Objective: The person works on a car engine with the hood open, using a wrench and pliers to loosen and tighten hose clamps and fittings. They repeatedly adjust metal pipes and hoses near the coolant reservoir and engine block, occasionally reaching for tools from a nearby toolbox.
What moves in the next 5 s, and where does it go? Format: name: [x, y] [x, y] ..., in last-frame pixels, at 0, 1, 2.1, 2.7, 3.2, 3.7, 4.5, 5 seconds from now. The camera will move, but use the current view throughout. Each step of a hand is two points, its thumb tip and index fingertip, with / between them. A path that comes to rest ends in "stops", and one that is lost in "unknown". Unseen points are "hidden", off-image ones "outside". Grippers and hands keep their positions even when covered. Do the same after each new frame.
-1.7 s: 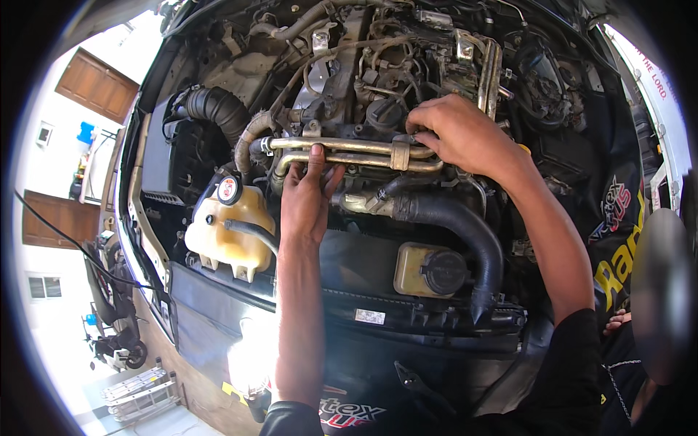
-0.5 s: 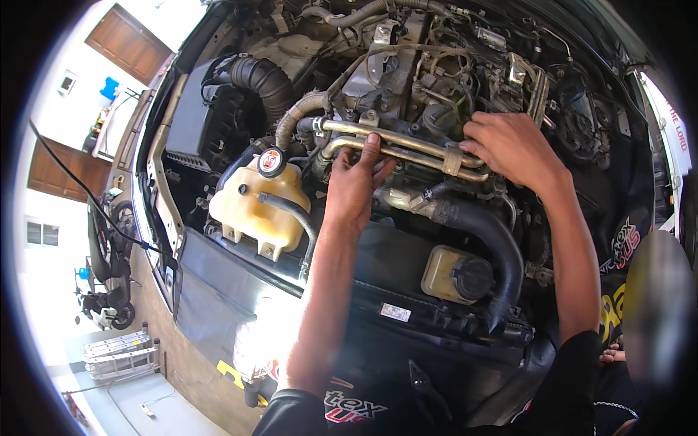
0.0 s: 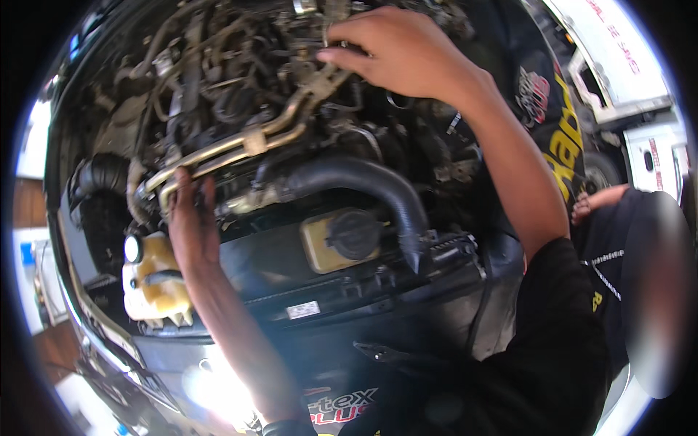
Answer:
twin metal pipe assembly: [255, 142] [261, 141] [274, 132] [276, 131] [273, 131] stops
small metal bolt: hidden hidden [458, 79] [178, 141] [175, 141] [175, 132] [177, 135] [179, 138]
left hand: [175, 175]/[183, 168] [177, 170]/[183, 169] [187, 161]/[199, 160] [192, 158]/[206, 154] stops
right hand: [339, 63]/[354, 54] [467, 146]/[472, 138] [463, 90]/[458, 79] [180, 133]/[174, 129] [177, 136]/[171, 133] [179, 134]/[180, 120] [172, 140]/[191, 114] [176, 140]/[179, 123]

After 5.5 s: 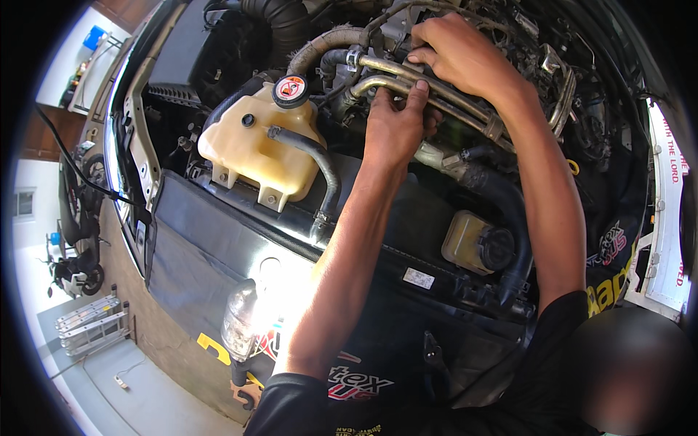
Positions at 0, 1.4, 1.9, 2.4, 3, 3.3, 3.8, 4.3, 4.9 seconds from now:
left hand: [426, 82]/[421, 92] [426, 81]/[423, 90] [425, 82]/[421, 90] [427, 80]/[422, 89] [426, 79]/[421, 88] [425, 79]/[422, 89] [424, 79]/[422, 88] [447, 288]/[439, 272] [438, 368]/[437, 347]
right hand: [412, 52]/[422, 45] [428, 55]/[420, 45] [424, 52]/[431, 46] [413, 47]/[437, 49] [403, 50]/[428, 52] [398, 42]/[428, 41] [489, 77]/[514, 99] [427, 378]/[448, 370] [452, 376]/[458, 370]

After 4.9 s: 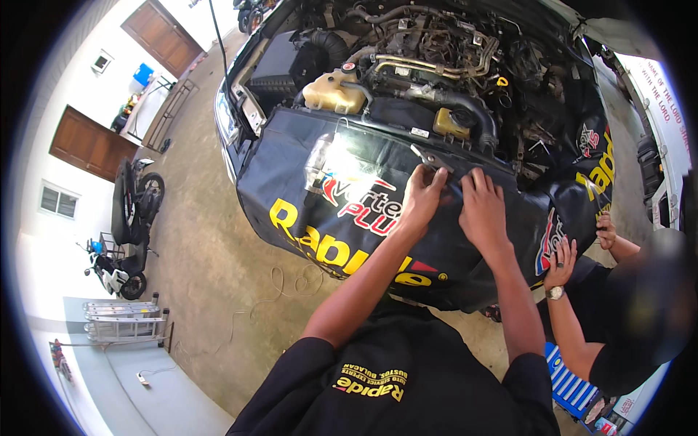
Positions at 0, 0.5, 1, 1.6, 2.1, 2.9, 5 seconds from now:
blue-handled pliers: [435, 165] [402, 85] [401, 80] [402, 88] [407, 89] [404, 88] [402, 100]
left hand: [444, 168]/[443, 170] [406, 83]/[414, 81] [395, 85]/[403, 82] [397, 90]/[407, 86] [399, 92]/[406, 90] [392, 90]/[399, 88] [366, 90]/[379, 93]
right hand: [467, 204]/[465, 184] [429, 95]/[429, 78] [421, 116]/[408, 81] [421, 102]/[413, 83] [426, 108]/[421, 85] [420, 102]/[413, 71] [422, 112]/[422, 95]

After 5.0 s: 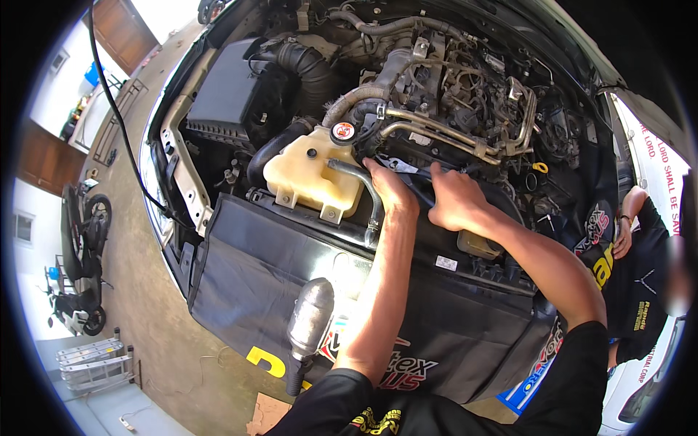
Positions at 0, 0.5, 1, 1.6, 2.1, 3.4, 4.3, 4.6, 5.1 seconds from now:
blue-handled pliers: [413, 177] [417, 174] [396, 178] [404, 187] [403, 183] [399, 183] [402, 180] [411, 179] [416, 179]
left hand: [361, 156]/[374, 150] [366, 150]/[372, 146] [364, 30]/[373, 56] [395, 99]/[369, 126] [381, 93]/[364, 142] [371, 88]/[372, 101] [379, 93]/[379, 98] [380, 93]/[378, 100] [378, 87]/[374, 119]
right hand: [443, 208]/[443, 173] [433, 210]/[437, 168] [413, 210]/[420, 187] [412, 227]/[423, 204] [414, 226]/[424, 201] [402, 222]/[413, 211] [403, 219]/[415, 210] [417, 217]/[425, 208] [427, 214]/[428, 206]

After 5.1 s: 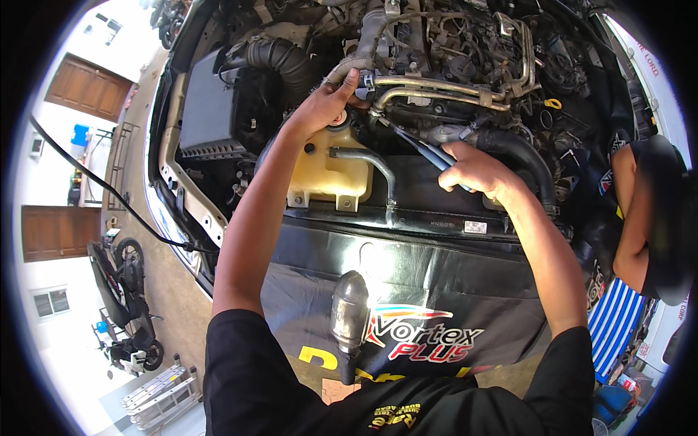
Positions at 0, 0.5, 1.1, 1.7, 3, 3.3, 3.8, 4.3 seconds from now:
blue-handled pliers: [426, 148] [428, 147] [413, 155] [426, 160] [409, 159] [412, 155] [416, 158] [412, 154]
left hand: [358, 64]/[366, 96] [359, 69]/[364, 101] [364, 70]/[364, 87] [352, 80]/[353, 98] [408, 144]/[414, 146] [408, 141]/[416, 143] [412, 140]/[416, 143] [403, 143]/[408, 148]
right hand: [445, 183]/[445, 173] [450, 183]/[444, 165] [425, 193]/[434, 183] [444, 193]/[446, 157] [412, 189]/[434, 149] [416, 184]/[437, 140] [423, 187]/[454, 145] [410, 191]/[424, 189]

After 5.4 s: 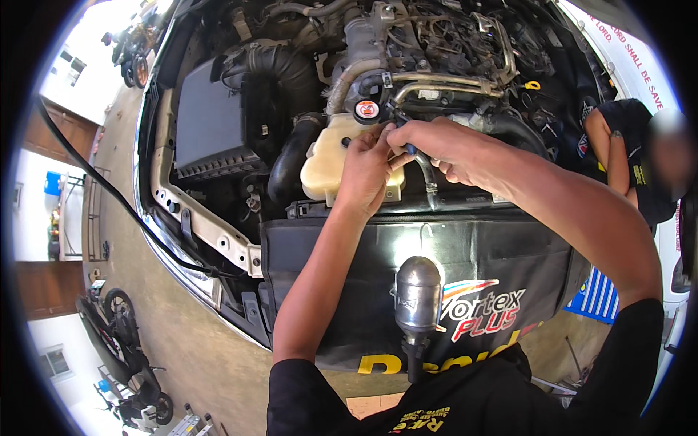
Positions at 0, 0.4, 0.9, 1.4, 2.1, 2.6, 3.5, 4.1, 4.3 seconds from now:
blue-handled pliers: [410, 144] [418, 141] [461, 173] [518, 271] [510, 274] stops
twin metal pipe assembly: [484, 86] [484, 86] [484, 86] [484, 86] [484, 86] [484, 86] [473, 93] [475, 91] [470, 94]
left hand: [393, 133]/[401, 125] [401, 130]/[413, 131] [473, 178]/[453, 157] [517, 287]/[505, 290] [541, 290]/[532, 280] [453, 90]/[441, 81] [485, 108]/[475, 82] [491, 103]/[481, 80] [489, 100]/[481, 83]
right hand: [391, 141]/[415, 154] [395, 151]/[417, 169] [465, 221]/[452, 189] [526, 302]/[538, 267] [544, 275]/[545, 260] [544, 276]/[544, 264] [500, 57]/[504, 63] [499, 55]/[501, 58] [540, 79]/[540, 79]

